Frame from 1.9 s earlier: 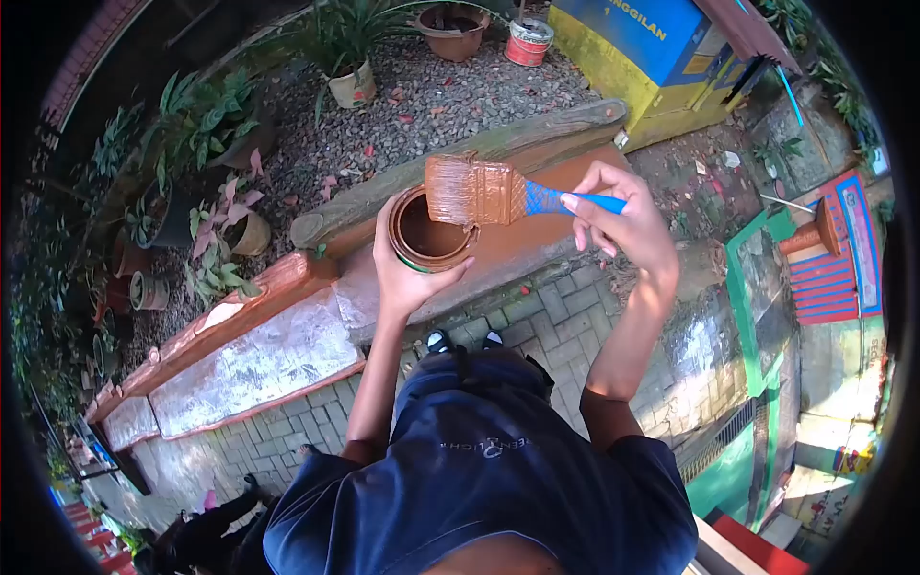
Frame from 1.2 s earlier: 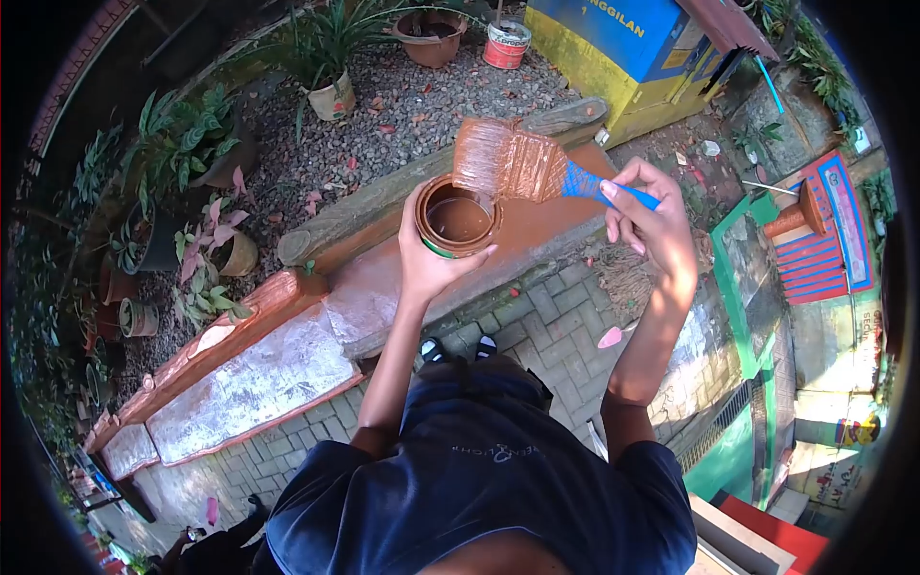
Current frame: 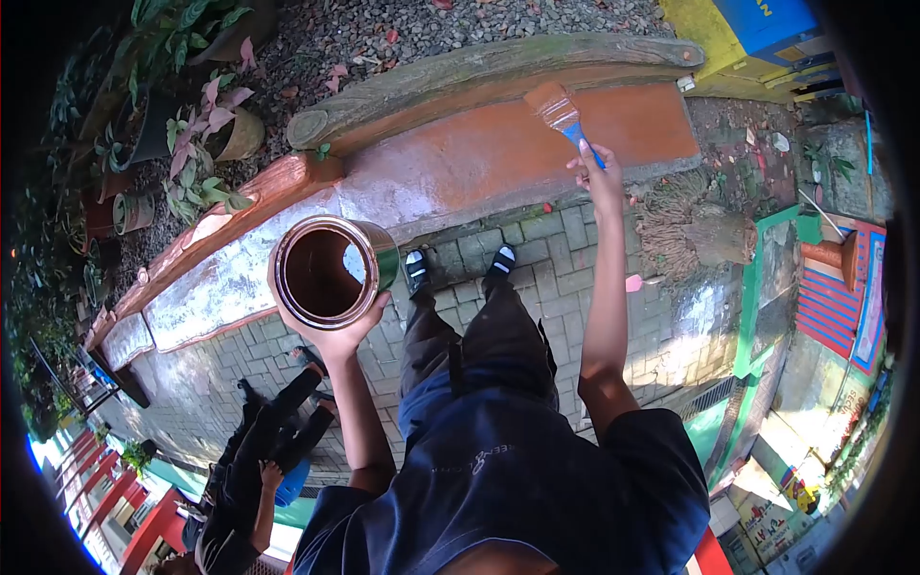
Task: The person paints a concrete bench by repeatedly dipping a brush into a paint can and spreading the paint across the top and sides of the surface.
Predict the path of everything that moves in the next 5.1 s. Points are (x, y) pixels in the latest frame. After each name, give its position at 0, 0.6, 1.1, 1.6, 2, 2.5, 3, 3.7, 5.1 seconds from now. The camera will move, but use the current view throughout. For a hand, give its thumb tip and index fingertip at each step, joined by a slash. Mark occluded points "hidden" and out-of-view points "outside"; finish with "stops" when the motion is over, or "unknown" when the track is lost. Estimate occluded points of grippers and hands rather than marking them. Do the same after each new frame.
open green paint can: (332, 272) (268, 237) (233, 252) (230, 262) (234, 262) (244, 253) (284, 228) (495, 124) (657, 118)
paintbrush with blue handle: (569, 126) (438, 105) (363, 117) (293, 125) (296, 121) (324, 110) (418, 72) (606, 44) (672, 55)
left hand: (380, 295)/(286, 255) (296, 269)/(244, 204) (258, 277)/(216, 229) (253, 283)/(213, 242) (255, 282)/(218, 244) (265, 272)/(230, 237) (311, 248)/(267, 214) (533, 144)/(453, 108) (675, 132)/(632, 102)
right hand: (584, 143)/(585, 147) (448, 119)/(453, 121) (374, 125)/(376, 122) (303, 121)/(307, 118) (303, 113)/(308, 113) (335, 98)/(341, 100) (426, 63)/(435, 64) (594, 51)/(593, 54) (673, 67)/(671, 72)

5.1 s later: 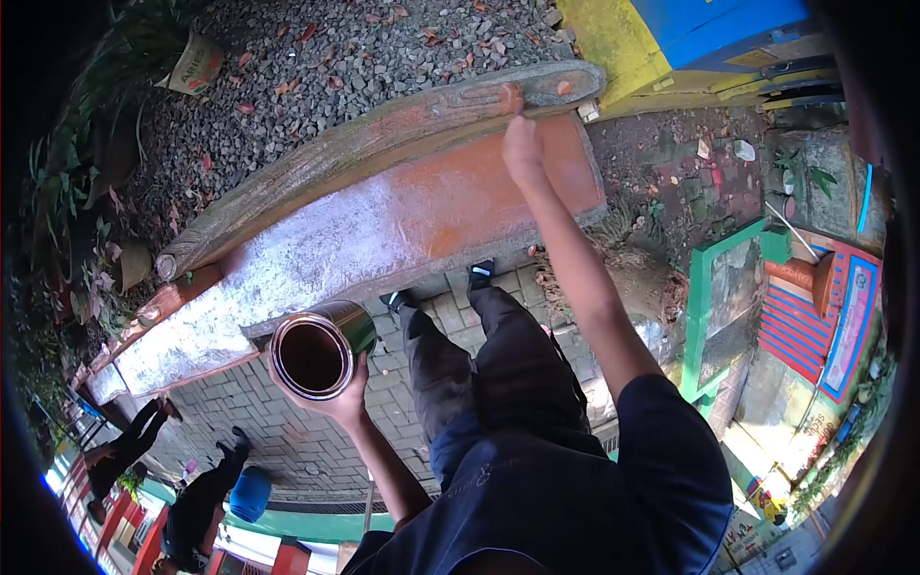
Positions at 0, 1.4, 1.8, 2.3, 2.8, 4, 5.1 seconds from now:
open green paint can: (321, 351) (270, 352) (364, 328) (401, 326) (422, 288) (383, 285) (304, 330)
paintbrush with blue handle: (515, 105) (488, 85) (537, 69) (526, 95) (603, 92) (609, 136) (445, 159)
left hand: (361, 352)/(273, 353) (306, 357)/(233, 345) (413, 333)/(313, 321) (453, 330)/(344, 317) (463, 302)/(368, 281) (410, 309)/(350, 265) (332, 342)/(266, 336)
right hand: (513, 127)/(513, 132) (501, 83)/(519, 91) (536, 87)/(535, 91) (538, 101)/(542, 102) (594, 110)/(600, 102) (605, 150)/(602, 154) (463, 175)/(469, 175)

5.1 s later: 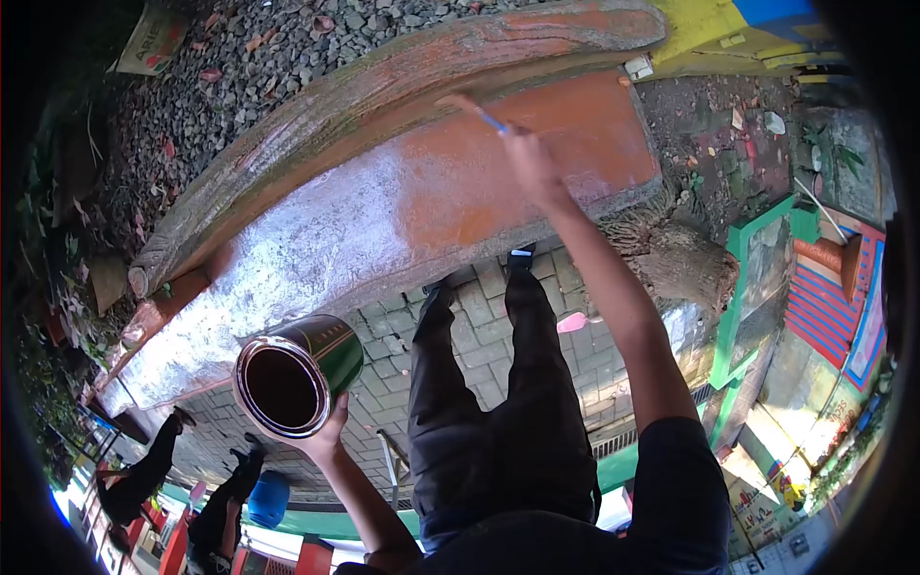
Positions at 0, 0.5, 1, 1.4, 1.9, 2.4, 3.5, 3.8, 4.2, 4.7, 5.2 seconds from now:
open green paint can: (293, 378) (285, 389) (278, 397) (257, 408) (248, 504) outside outside outside outside outside outside
paintbrush with blue handle: (480, 114) (527, 89) (342, 181) (462, 125) (672, 348) outside outside outside outside outside outside
right hand: (505, 135)/(512, 136) (514, 106)/(511, 109) (348, 217)/(354, 210) (475, 151)/(480, 148) (674, 391)/(679, 375) outside outside outside outside unknown

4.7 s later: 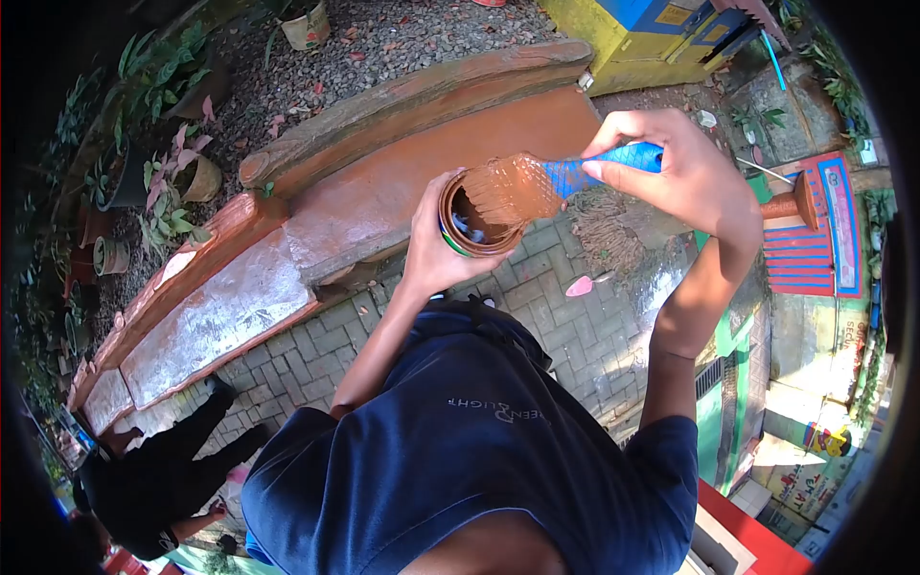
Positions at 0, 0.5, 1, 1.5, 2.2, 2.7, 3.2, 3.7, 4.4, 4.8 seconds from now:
open green paint can: (479, 217) (535, 203) (565, 190) (535, 206) (368, 300) (259, 265) (224, 242) (222, 243) (222, 252) (279, 194)
paintbrush with blue handle: (553, 180) (650, 187) (691, 212) (665, 195) (607, 186) (459, 162) (266, 141) (253, 158) (261, 149) (364, 95)
left hand: (507, 250)/(463, 175) (556, 242)/(530, 157) (582, 235)/(557, 148) (556, 246)/(514, 166) (407, 327)/(334, 272) (288, 291)/(236, 241) (248, 250)/(205, 232) (241, 257)/(204, 232) (240, 265)/(209, 239) (304, 202)/(258, 187)
right hand: (601, 173)/(603, 166) (700, 208)/(695, 202) (717, 250)/(711, 239) (687, 226)/(674, 213) (595, 218)/(585, 206) (467, 176)/(457, 194) (270, 138)/(288, 144) (258, 151)/(263, 145) (261, 147)/(273, 139) (369, 90)/(381, 83)

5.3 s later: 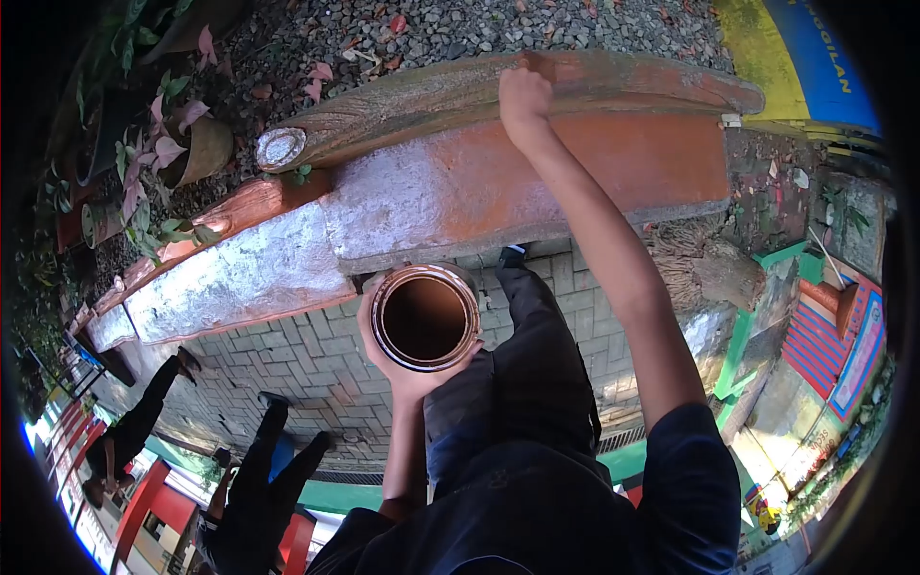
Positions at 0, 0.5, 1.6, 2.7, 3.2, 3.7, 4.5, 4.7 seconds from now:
open green paint can: (425, 316) (277, 354) (426, 315) (297, 321) (375, 267) (530, 288) (380, 372) (315, 373)
paintbrush with blue handle: (535, 68) (307, 133) hidden (486, 48) (550, 66) (655, 74) (337, 122) (347, 129)
left hand: (477, 347)/(375, 287) (318, 377)/(238, 334) (485, 336)/(344, 308) (348, 339)/(251, 309) (424, 286)/(309, 251) (579, 304)/(456, 270) (455, 383)/(315, 353) (376, 380)/(263, 362)
right hand: (513, 81)/(513, 87) (270, 142)/(271, 143) (509, 53)/(506, 56) (488, 36)/(507, 26) (563, 63)/(579, 63) (667, 69)/(670, 72) (350, 128)/(355, 130) (352, 133)/(367, 124)

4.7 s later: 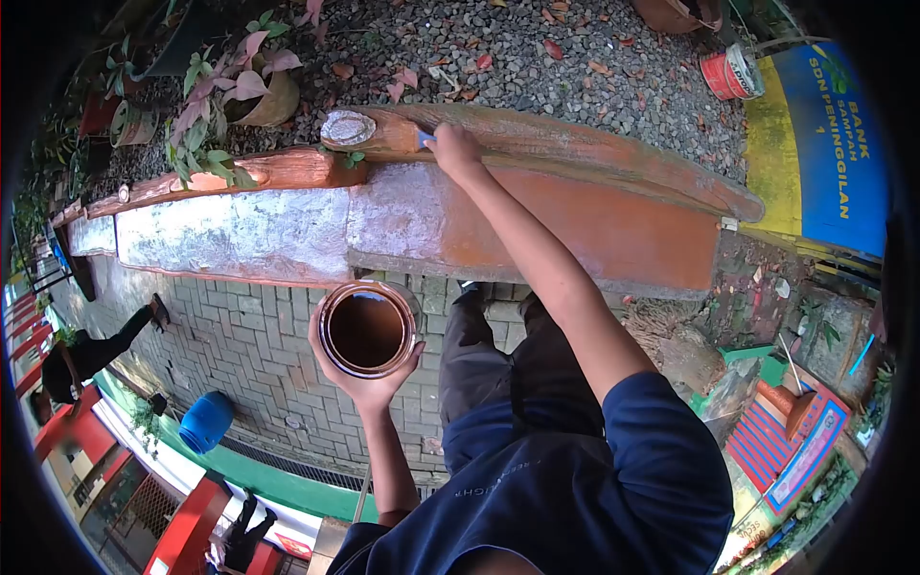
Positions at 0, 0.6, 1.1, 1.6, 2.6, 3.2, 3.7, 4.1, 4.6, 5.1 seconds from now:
open green paint can: (368, 328) (458, 335) (648, 291) (703, 284) (687, 264) (694, 264) (695, 268) (695, 273) (692, 274) hidden
paintbrush with blue handle: (421, 138) (663, 185) (761, 223) (750, 212) (749, 237) (747, 225) (749, 226) (770, 211) (774, 216) (777, 222)
left hand: (420, 347)/(318, 306) (503, 354)/(403, 314) (667, 310)/(617, 273) (712, 305)/(690, 259) (695, 288)/(677, 241) (700, 291)/(686, 237) (702, 295)/(685, 241) (702, 298)/(683, 247) (701, 299)/(679, 246) unknown
right hand: (425, 143)/(438, 140) (668, 193)/(673, 203) (767, 229)/(770, 232) (740, 216)/(737, 216) (752, 247)/(752, 248) (741, 234)/(738, 239) (757, 231)/(755, 234) (779, 204)/(783, 204) (735, 188)/(734, 188) (781, 225)/(783, 231)

